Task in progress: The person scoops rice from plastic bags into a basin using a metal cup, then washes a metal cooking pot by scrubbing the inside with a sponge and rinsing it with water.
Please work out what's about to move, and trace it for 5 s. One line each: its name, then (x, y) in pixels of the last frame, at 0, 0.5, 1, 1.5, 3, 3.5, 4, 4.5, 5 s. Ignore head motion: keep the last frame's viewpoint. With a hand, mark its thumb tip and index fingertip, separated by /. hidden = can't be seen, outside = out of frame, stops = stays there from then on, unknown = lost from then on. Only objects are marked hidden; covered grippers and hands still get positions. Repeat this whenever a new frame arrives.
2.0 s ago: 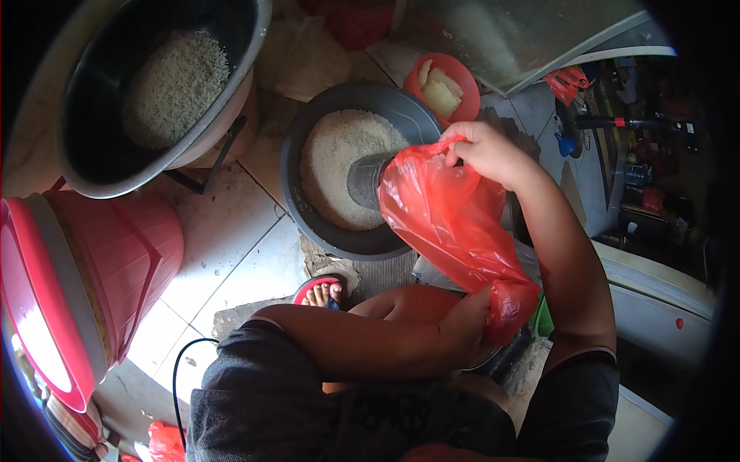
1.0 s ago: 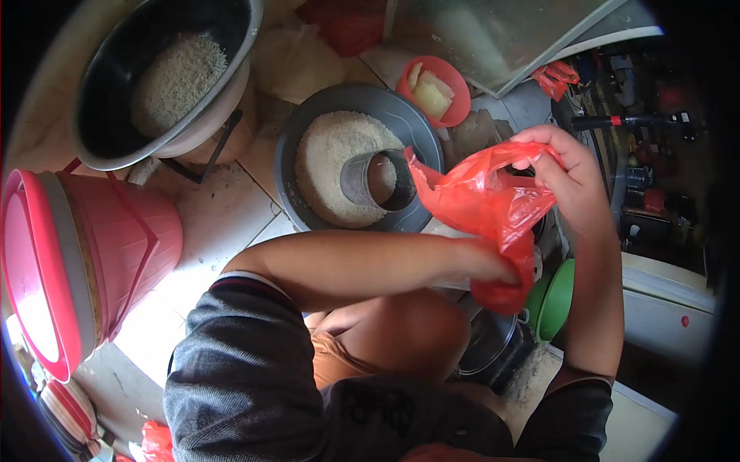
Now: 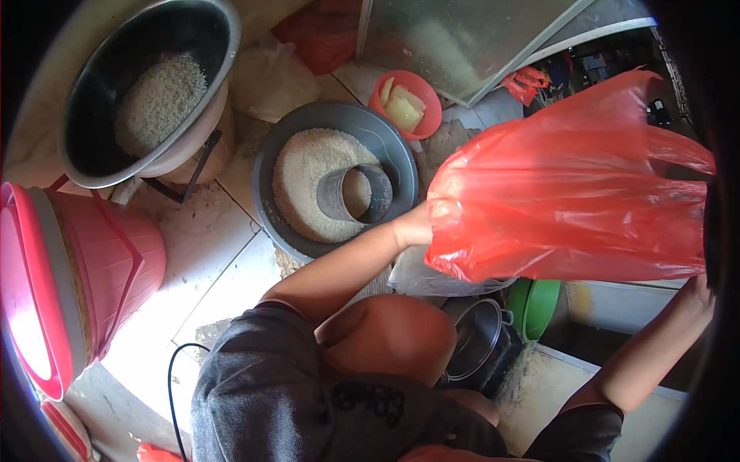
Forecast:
red plastic bag: (567, 196) (580, 257) (594, 221) (465, 229) (451, 231) (535, 235) (603, 220) (532, 236) (530, 222)
metal cup: (353, 194) (353, 194) (353, 194) (353, 194) (353, 194) (353, 194) (353, 194) (369, 190) (352, 199)
left hand: (471, 246)/(459, 158) (421, 280)/(479, 183) (568, 356)/(580, 327) (508, 313)/(527, 325) (508, 319)/(521, 310) (518, 332)/(517, 307) (412, 243)/(402, 154) (372, 221)/(370, 155) (335, 158)/(361, 180)

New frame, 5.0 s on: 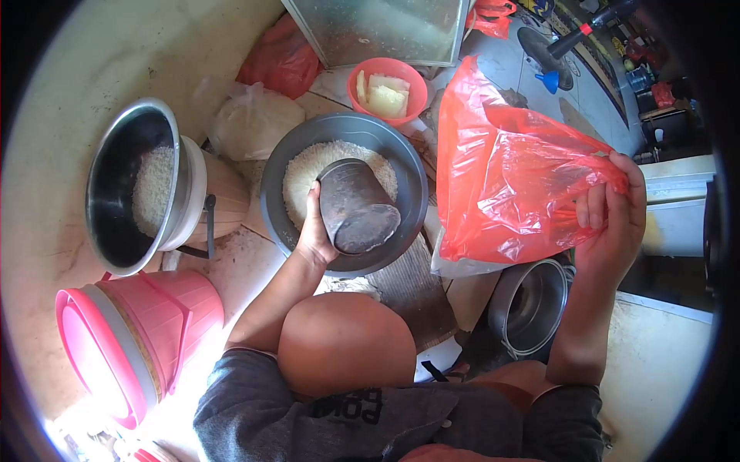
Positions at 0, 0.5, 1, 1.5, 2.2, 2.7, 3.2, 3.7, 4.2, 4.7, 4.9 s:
red plastic bag: (515, 179) (537, 206) (532, 200) (512, 205) (422, 158) (362, 211) (355, 172) (376, 184) (362, 178) (348, 180) (338, 177)
metal cup: (356, 206) (325, 195) (353, 204) (238, 96) (233, 122) stops
left hand: (310, 181)/(352, 187) (283, 184)/(317, 176) (364, 241)/(333, 207) (261, 110)/(235, 117) (384, 247)/(384, 184) (359, 224)/(383, 223) (344, 209)/(364, 228) (334, 170)/(340, 167) (271, 173)/(287, 170) (283, 181)/(268, 159) (269, 182)/(239, 164)
right hand: (613, 182)/(610, 148) (629, 206)/(632, 172) (620, 213)/(621, 183) (597, 207)/(596, 181) (502, 91)/(473, 63) (391, 150)/(408, 116) (403, 207)/(409, 181) (428, 190)/(423, 169) (427, 170)/(421, 137) (411, 175)/(402, 139) (416, 172)/(413, 146)

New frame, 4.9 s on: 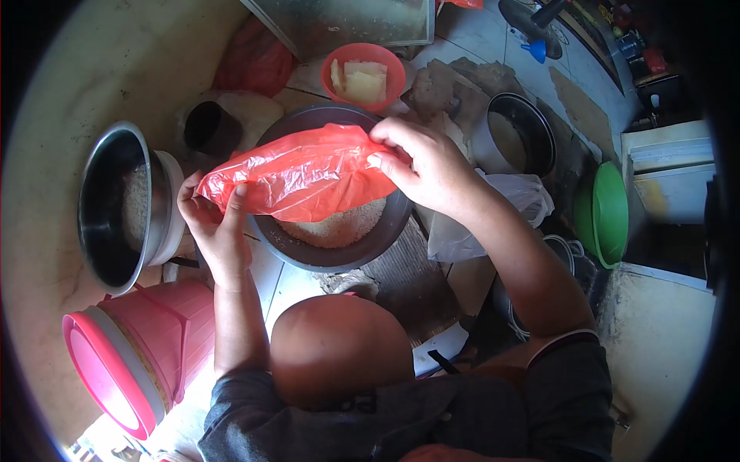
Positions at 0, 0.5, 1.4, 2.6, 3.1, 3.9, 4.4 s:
red plastic bag: (301, 173) (282, 183) (256, 200) (308, 149) (340, 149) (286, 205) (286, 115)
left hand: (235, 187)/(206, 174) (212, 187)/(207, 178) (219, 199)/(228, 200) (312, 205)/(295, 187) (273, 201)/(285, 176) (281, 158)/(287, 130) (261, 181)/(247, 154)
right hand: (384, 157)/(377, 131) (378, 170)/(374, 159) (383, 179)/(384, 156) (408, 126)/(407, 104) (471, 136)/(474, 114) (495, 178)/(463, 142) (421, 95)/(407, 55)

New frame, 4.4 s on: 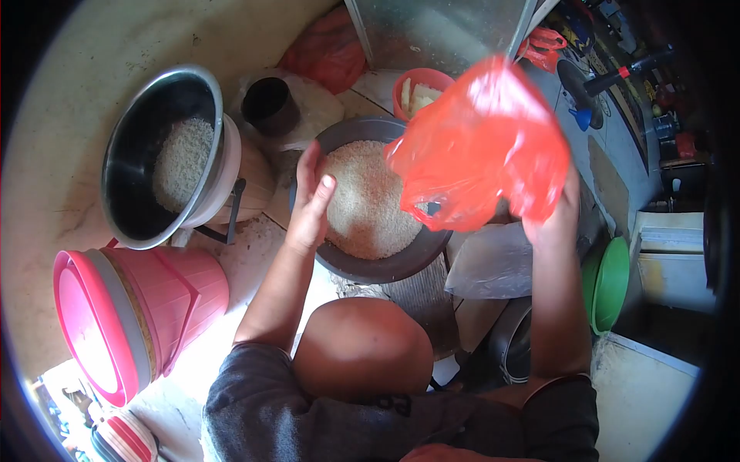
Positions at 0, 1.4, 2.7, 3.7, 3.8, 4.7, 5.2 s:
red plastic bag: (480, 150) (202, 234) (234, 254) stops
clear plastic bag: (495, 261) (495, 261) (518, 286) (511, 310) (513, 314) (469, 305) (486, 307)
dark rice cooker pot: (555, 196) (555, 196) (555, 196) (534, 221) (527, 228) (518, 257) (518, 257)
left hand: (340, 179)/(321, 145) (218, 245)/(215, 245) (500, 309)/(522, 316) (460, 340)/(486, 344) (463, 345)/(489, 349) (465, 352)/(501, 320) (467, 355)/(522, 310)
right hand: (530, 159)/(523, 118) (465, 329)/(461, 314) (558, 283)/(552, 271) (519, 261)/(513, 254) (517, 273)/(511, 268) (512, 298)/(491, 296) (527, 322)/(528, 302)

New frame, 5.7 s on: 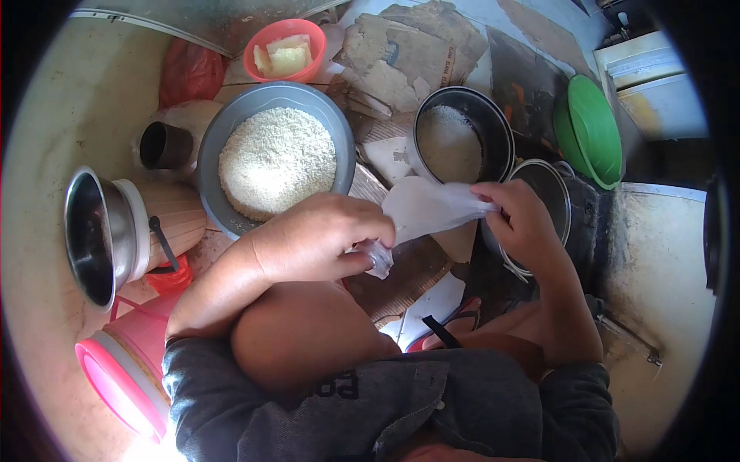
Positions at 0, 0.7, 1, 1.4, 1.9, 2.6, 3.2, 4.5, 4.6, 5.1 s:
clear plastic bag: (425, 210) (426, 221) (483, 242) (646, 278) (659, 191) (509, 181) (517, 183) (253, 149) (237, 174) (228, 157)
left hand: (362, 260)/(392, 236) (403, 284)/(403, 250) (400, 246)/(430, 185) (559, 301)/(578, 205) (604, 305)/(608, 248) (549, 240)/(554, 249) (557, 241)/(569, 251) (171, 235)/(199, 209) (153, 229)/(176, 206) (183, 147)/(181, 155)
right hand: (494, 211)/(482, 183) (442, 256)/(433, 233) (553, 259)/(540, 241) (667, 275)/(677, 249) unknown

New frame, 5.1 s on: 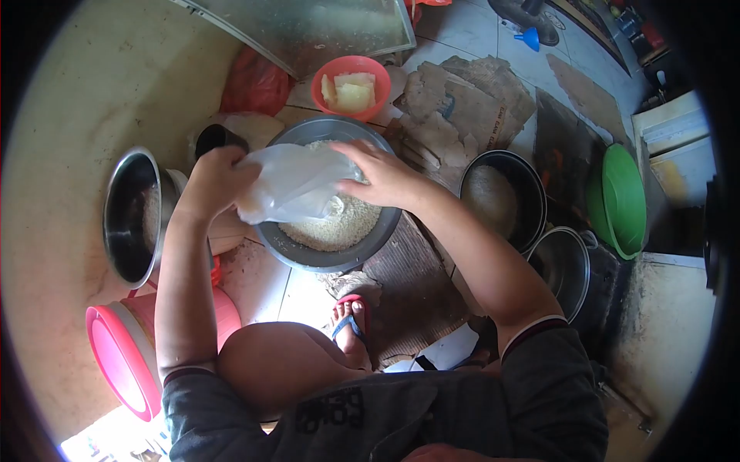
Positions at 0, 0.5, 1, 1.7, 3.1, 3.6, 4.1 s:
clear plastic bag: (295, 182) (308, 167) (302, 159) (313, 164) (376, 171) (373, 171) (381, 164)
left hand: (256, 163)/(249, 169) (286, 164)/(271, 113) (241, 148)/(242, 140) (237, 141)/(233, 132) (302, 175)/(309, 181) (277, 176)/(293, 178) (325, 182)/(318, 168)
right hand: (345, 186)/(337, 147) (325, 146)/(324, 135) (361, 118)/(362, 112) (384, 109)/(384, 104) (445, 154)/(420, 141) (496, 158)/(481, 147) (473, 163)/(458, 151)

